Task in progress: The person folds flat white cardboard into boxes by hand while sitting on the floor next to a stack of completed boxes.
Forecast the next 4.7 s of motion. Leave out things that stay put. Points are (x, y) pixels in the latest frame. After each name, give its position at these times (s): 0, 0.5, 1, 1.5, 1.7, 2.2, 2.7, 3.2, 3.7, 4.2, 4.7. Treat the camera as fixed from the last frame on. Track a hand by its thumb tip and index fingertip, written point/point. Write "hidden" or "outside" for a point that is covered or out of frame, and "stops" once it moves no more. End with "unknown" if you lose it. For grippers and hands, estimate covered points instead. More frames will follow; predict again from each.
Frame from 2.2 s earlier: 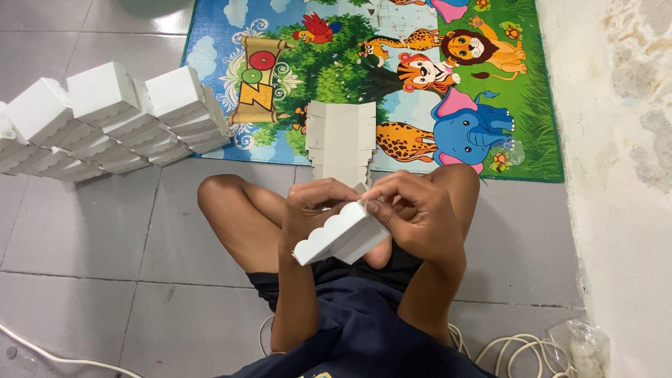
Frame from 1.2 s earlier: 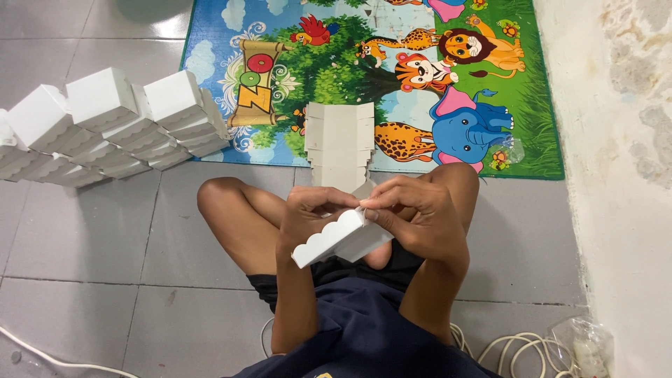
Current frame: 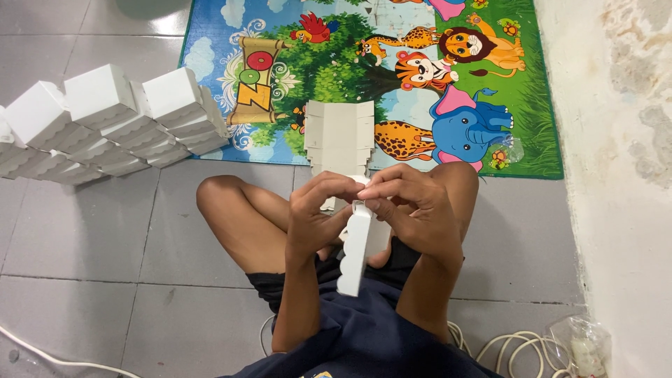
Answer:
white scalloped cardboard box: (359, 233) (340, 205) (355, 197) (353, 176) (357, 185) (354, 202) (365, 185) (357, 192) (354, 194) (360, 197) (358, 191)
left hand: (368, 202)/(361, 186) (343, 171)/(339, 174) (346, 172)/(341, 173) (345, 173)/(348, 175) (340, 172)/(337, 164) (337, 171)/(335, 168) (353, 171)/(353, 170) (344, 183)/(337, 180) (351, 185)/(347, 185) (347, 185)/(345, 190) (346, 188)/(342, 187)
right hand: (366, 200)/(362, 193) (338, 231)/(352, 153) (344, 187)/(355, 171) (366, 174)/(365, 175) (365, 172)/(369, 168) (365, 174)/(372, 169) (367, 178)/(372, 169) (359, 191)/(367, 184) (367, 194)/(372, 195) (375, 194)/(378, 207) (365, 183)/(363, 182)

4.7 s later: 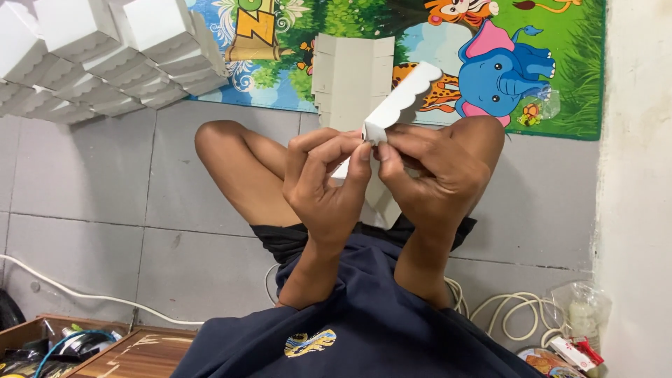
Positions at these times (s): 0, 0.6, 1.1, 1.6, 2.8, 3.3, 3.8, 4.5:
white scalloped cardboard box: (378, 147) (379, 148) (370, 144) (371, 145) (364, 145) (366, 145) (365, 144) (392, 139)
left hand: (364, 144)/(358, 141) (367, 143)/(361, 145) (366, 141)/(356, 141) (356, 136)/(346, 135) (346, 141)/(344, 136) (358, 139)/(354, 135) (356, 140)/(349, 135) (392, 164)/(378, 147)
right hand: (386, 137)/(384, 136) (384, 133)/(399, 124) (374, 134)/(389, 130) (368, 143)/(376, 139) (364, 147)/(370, 141) (371, 152)/(382, 144) (370, 138)/(373, 126) (389, 140)/(377, 133)

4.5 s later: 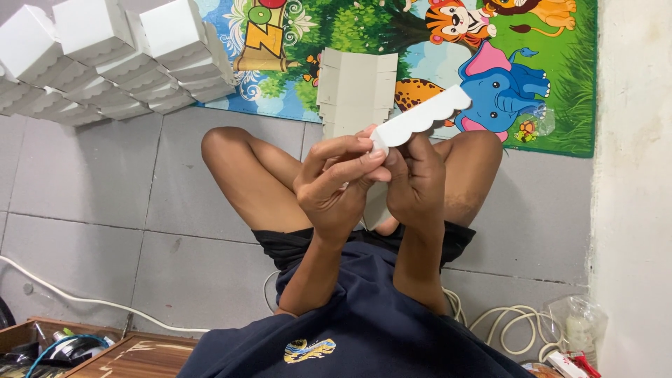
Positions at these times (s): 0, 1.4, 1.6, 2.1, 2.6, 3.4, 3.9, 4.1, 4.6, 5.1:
white scalloped cardboard box: (394, 147) (351, 141) (350, 142) (380, 114) (374, 117) (371, 143) (382, 117) (380, 104) (370, 100) (368, 91)
left hand: (394, 169)/(381, 154) (290, 110)/(266, 80) (281, 115)/(288, 71) (299, 107)/(340, 107) (333, 119)/(320, 82) (267, 140)/(336, 128) (341, 125)/(341, 78) (338, 120)/(341, 76) (334, 112)/(360, 101) (341, 109)/(378, 125)
right hand: (391, 148)/(379, 141) (385, 161)/(375, 154) (379, 154)/(376, 147) (410, 114)/(410, 89) (417, 115)/(406, 85) (429, 103)/(390, 102) (446, 94)/(435, 85) (426, 93)/(423, 80) (371, 147)/(405, 72) (374, 132)/(401, 64)

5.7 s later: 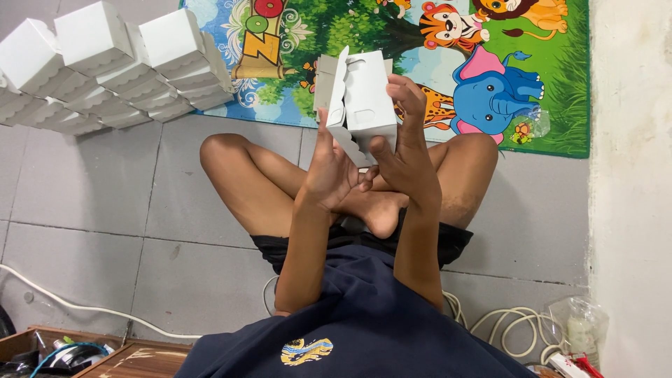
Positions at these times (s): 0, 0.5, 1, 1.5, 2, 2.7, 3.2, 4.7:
white scalloped cardboard box: (363, 105) (380, 106) (378, 104) (341, 101) (345, 102) outside (130, 35) (130, 35)
flat white cardboard box blank: (351, 113) (351, 113) (351, 113) (351, 113) (351, 113) (351, 113) (351, 113) (356, 131)
left hand: (312, 99)/(388, 125) (342, 122)/(388, 114) (347, 129)/(344, 97) (356, 119)/(284, 72) (333, 99)/(297, 70) (353, 106)/(346, 95) (343, 134)/(335, 120) (325, 162)/(318, 148)
right hand: (376, 145)/(393, 84) (383, 133)/(402, 106) (388, 158)/(394, 102) (367, 103)/(387, 65) (369, 99)/(372, 78) outside outside (362, 161)/(382, 144)

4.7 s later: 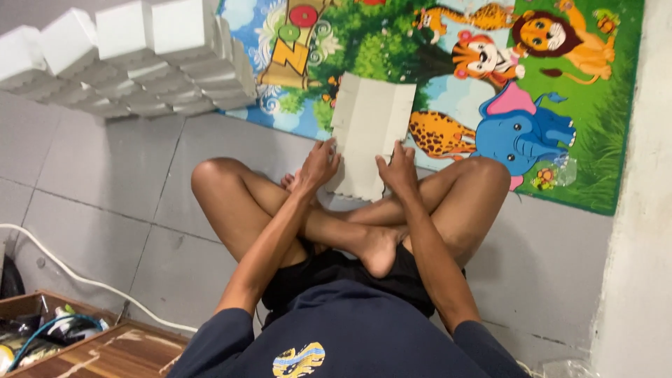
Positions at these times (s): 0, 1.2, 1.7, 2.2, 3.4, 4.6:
flat white cardboard box blank: (369, 136) (354, 126) (347, 134) (366, 140) (352, 89) (340, 95)
left hand: (338, 155)/(332, 140) (343, 129)/(334, 126) (331, 149)/(334, 150) (335, 159)/(331, 147) (356, 151)/(351, 151) (365, 166)/(365, 155)
right hand: (375, 158)/(398, 142) (393, 147)/(394, 143) (464, 153)/(402, 132) (413, 150)/(402, 144) (366, 161)/(372, 172) (380, 153)/(381, 158)

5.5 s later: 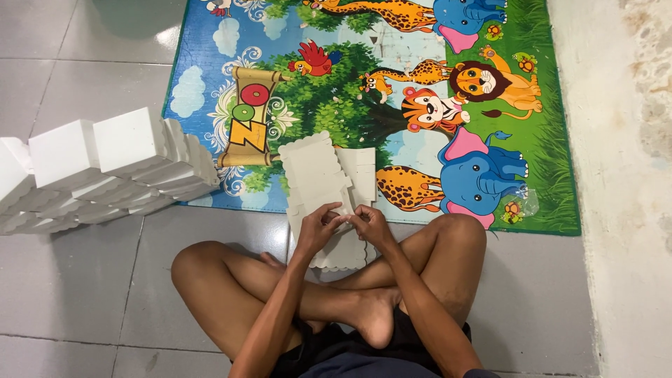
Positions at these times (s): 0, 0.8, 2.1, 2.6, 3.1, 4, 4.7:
flat white cardboard box blank: (319, 194) (318, 195) (310, 195) (308, 197) (306, 198) (308, 200) (312, 229)
left hand: (345, 218)/(341, 204) (347, 225)/(341, 205) (345, 220)/(337, 207) (345, 221)/(337, 207) (344, 222)/(336, 206) (352, 228)/(343, 216) (370, 254)/(368, 245)
right hand: (349, 217)/(353, 222) (346, 216)/(354, 223) (344, 217)/(347, 222) (346, 216)/(350, 222) (346, 217)/(349, 220) (340, 230)/(350, 223) (363, 209)/(357, 206)

